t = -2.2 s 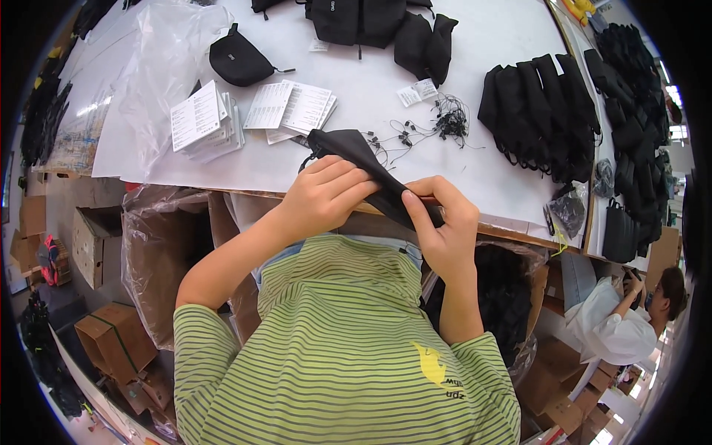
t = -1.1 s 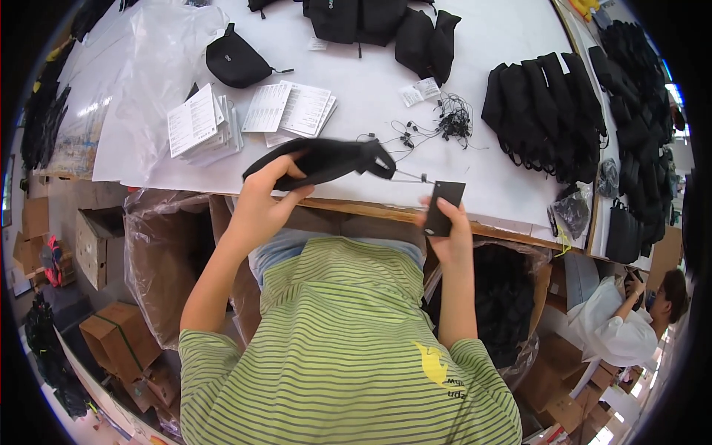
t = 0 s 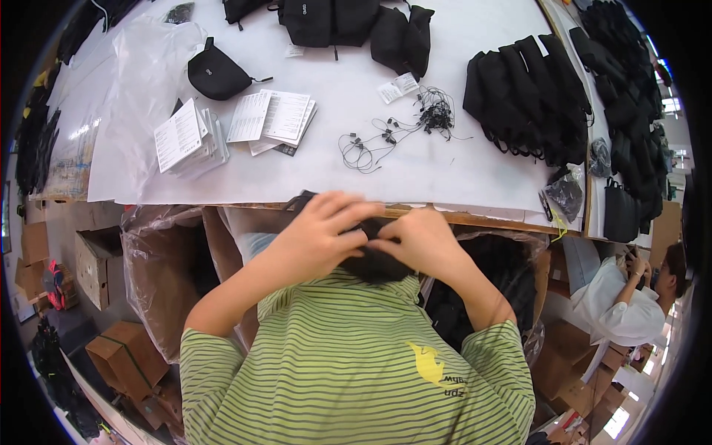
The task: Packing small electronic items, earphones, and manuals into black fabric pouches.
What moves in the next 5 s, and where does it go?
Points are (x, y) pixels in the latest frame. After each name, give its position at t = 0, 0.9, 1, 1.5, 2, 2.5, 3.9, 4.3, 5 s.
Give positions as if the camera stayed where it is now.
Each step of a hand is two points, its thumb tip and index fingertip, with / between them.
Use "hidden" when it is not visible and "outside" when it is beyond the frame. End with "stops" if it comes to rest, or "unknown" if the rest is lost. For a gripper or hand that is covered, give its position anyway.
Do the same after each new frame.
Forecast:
black fabric zip pouch: (373, 254) (396, 193) (375, 182) (292, 160) (395, 206) (292, 183) hidden hidden hidden
black and white folded tag card: (249, 117) (249, 117) (249, 117) (249, 117) (249, 117) (249, 117) (255, 111) (281, 123) (353, 255)
left hand: (356, 251)/(354, 237) (376, 169)/(380, 157) (351, 164)/(348, 138) (292, 168)/(288, 152) (390, 225)/(389, 200) (292, 175)/(302, 166) (273, 131)/(257, 112) (261, 139)/(274, 123) (335, 258)/(348, 229)
right hand: (374, 245)/(387, 240) (417, 230)/(422, 220) (408, 223)/(413, 212) (366, 196)/(365, 191) (451, 157)/(447, 145) (341, 247)/(345, 233) (520, 124)/(526, 117) (467, 147)/(472, 145) (507, 112)/(510, 109)

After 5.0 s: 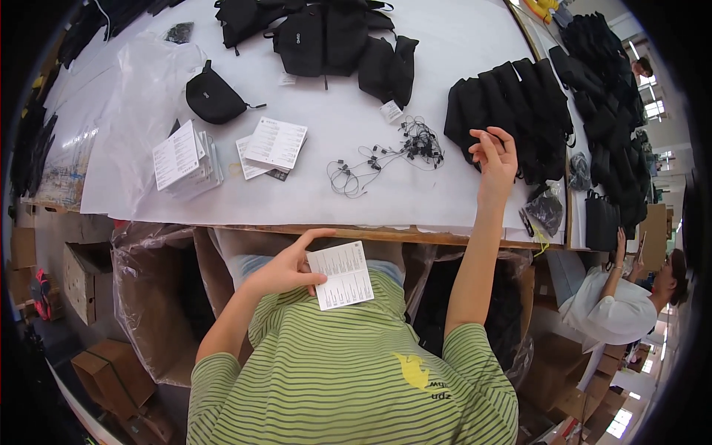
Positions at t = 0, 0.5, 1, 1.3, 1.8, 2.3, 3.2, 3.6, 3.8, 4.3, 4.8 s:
black and white folded tag card: (340, 275) (342, 300) (341, 305) (342, 308) (351, 304) (349, 232) (337, 233) (343, 234) (341, 235) (336, 238) (334, 257)
thin black tag string: hidden (402, 148) (460, 117) (503, 123) (409, 225) (389, 231) (373, 224) (367, 231) (365, 228) (361, 223) (353, 226)
left hand: (324, 278)/(336, 251) (309, 306)/(346, 300) (325, 305)/(343, 310) (321, 312)/(346, 311) (339, 306)/(357, 300) (358, 234)/(359, 215) (348, 231)/(347, 219) (347, 234)/(345, 220) (348, 236)/(346, 221) (343, 236)/(345, 223) (341, 228)/(343, 224)
right hand: (483, 135)/(487, 132) (400, 152)/(404, 148) (451, 118)/(452, 117) (499, 127)/(497, 124) (411, 228)/(413, 226) (372, 226)/(376, 221) (364, 223)/(371, 218) (362, 228)/(371, 223) (360, 229)/(368, 224) (359, 226)/(366, 218) (354, 226)/(353, 230)

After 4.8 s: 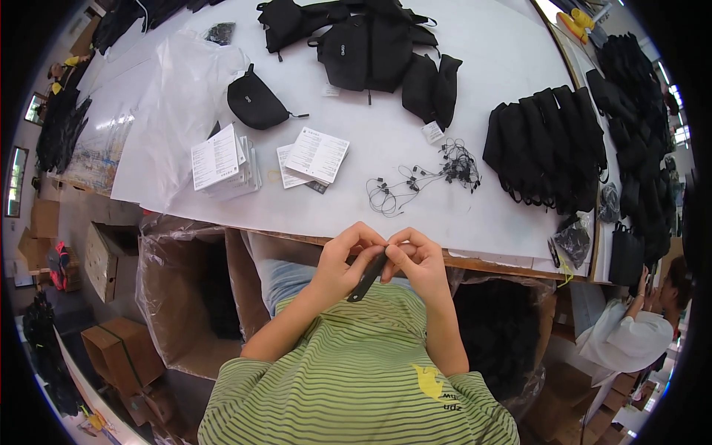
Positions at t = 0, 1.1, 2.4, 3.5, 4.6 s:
black fabric zip pouch: hidden (357, 23) (417, 182) (416, 191) (419, 193)
black fabric zip pouch: hidden (380, 4) (399, 152) stops
black fabric zip pouch: hidden outside (338, 151) stops
black and white folded tag card: (368, 276) (422, 235) (388, 241) hidden hidden
thin black tag string: (389, 246) (427, 198) (396, 222) (396, 230) (395, 246)
left hand: (377, 246)/(380, 243) (355, 50)/(346, 21) (388, 219)/(388, 210) (384, 232)/(384, 224) (389, 245)/(385, 234)
right hand: (390, 247)/(388, 250) (432, 202)/(428, 212) (400, 225)/(401, 219) (378, 244)/(391, 238) (399, 247)/(402, 243)

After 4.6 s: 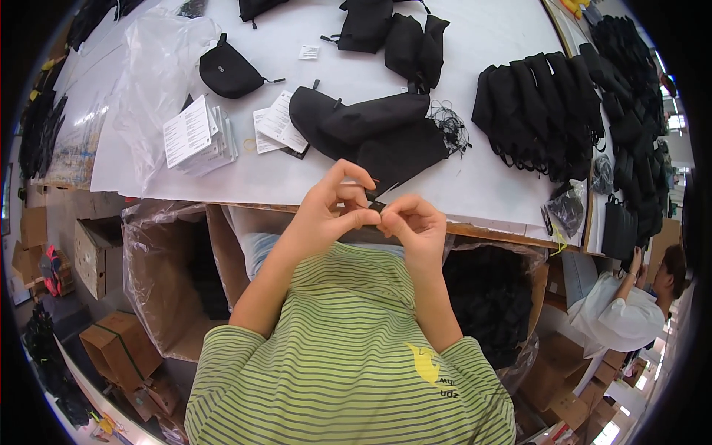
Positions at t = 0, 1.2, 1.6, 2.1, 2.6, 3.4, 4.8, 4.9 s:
black fabric zip pouch: (405, 154) (439, 185) (403, 183) (396, 172) (324, 196) (374, 249) (342, 161) (325, 162)
black and white folded tag card: hidden hidden hidden (430, 218) (476, 217) (374, 218) hidden hidden
thin black tag string: (380, 211) hidden hidden hidden (421, 202) hidden hidden hidden
left hand: (374, 211)/(368, 199) (419, 169)/(430, 166) (385, 200)/(400, 192) (381, 187)/(382, 176) (307, 201)/(304, 190) (354, 256)/(357, 242) (322, 194)/(314, 150) (338, 194)/(334, 161)
right hand: (385, 212)/(388, 208) (444, 193)/(454, 180) (427, 203)/(429, 196) (419, 232)/(435, 186) (467, 216)/(470, 211) (383, 229)/(398, 233) (374, 218)/(390, 210) (366, 212)/(380, 207)

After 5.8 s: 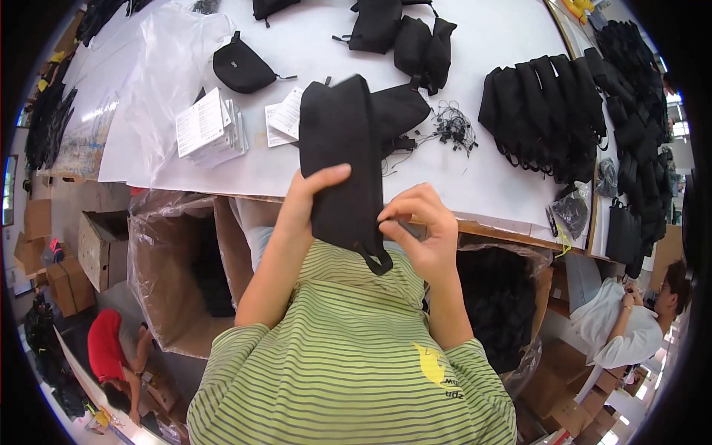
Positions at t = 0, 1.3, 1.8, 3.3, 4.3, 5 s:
black fabric zip pouch: (340, 167) (416, 174) hidden hidden hidden hidden
black and white folded tag card: (287, 115) (287, 115) (287, 115) (291, 117) (341, 157) (347, 176)
thin black tag string: hidden hidden hidden (398, 163) (354, 152) (373, 169)
left hand: (346, 170)/(351, 157) (348, 176)/(348, 159) (327, 173)/(334, 170) (286, 120)/(264, 108) (330, 155)/(346, 147) (349, 170)/(351, 149)
right hand: (381, 222)/(387, 214) (455, 199)/(462, 183) (642, 158)/(638, 160) (402, 167)/(402, 162) (356, 154)/(363, 153) (361, 167)/(367, 161)

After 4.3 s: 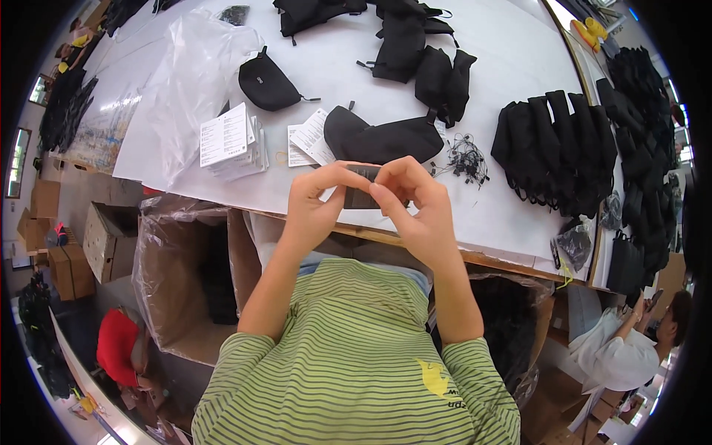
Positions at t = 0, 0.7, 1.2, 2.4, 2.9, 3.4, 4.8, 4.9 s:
black zip pouch with white logo: (268, 82) (268, 82) (268, 82) (278, 67) (351, 93) (325, 108) (374, 153) (371, 154)
black and white folded tag card: (362, 187) (365, 205) (381, 227) (417, 214) (415, 230) (412, 227) (368, 227) (385, 230)
thin black tag string: (375, 184) (391, 200) (402, 207) hidden hidden (434, 210) (387, 218) (397, 221)
left hand: (351, 183)/(367, 177) (368, 200)/(372, 180) (377, 212)/(385, 204) (329, 56)/(331, 55) (372, 68)/(379, 61) (309, 133)/(315, 116) (369, 210)/(367, 204) (358, 201)/(354, 198)
right hand: (377, 186)/(383, 185) (380, 197)/(386, 193) (391, 211)/(391, 203) (446, 198)/(445, 197) (440, 216)/(438, 214) (437, 221)/(434, 223) (387, 219)/(387, 211) (397, 216)/(400, 207)

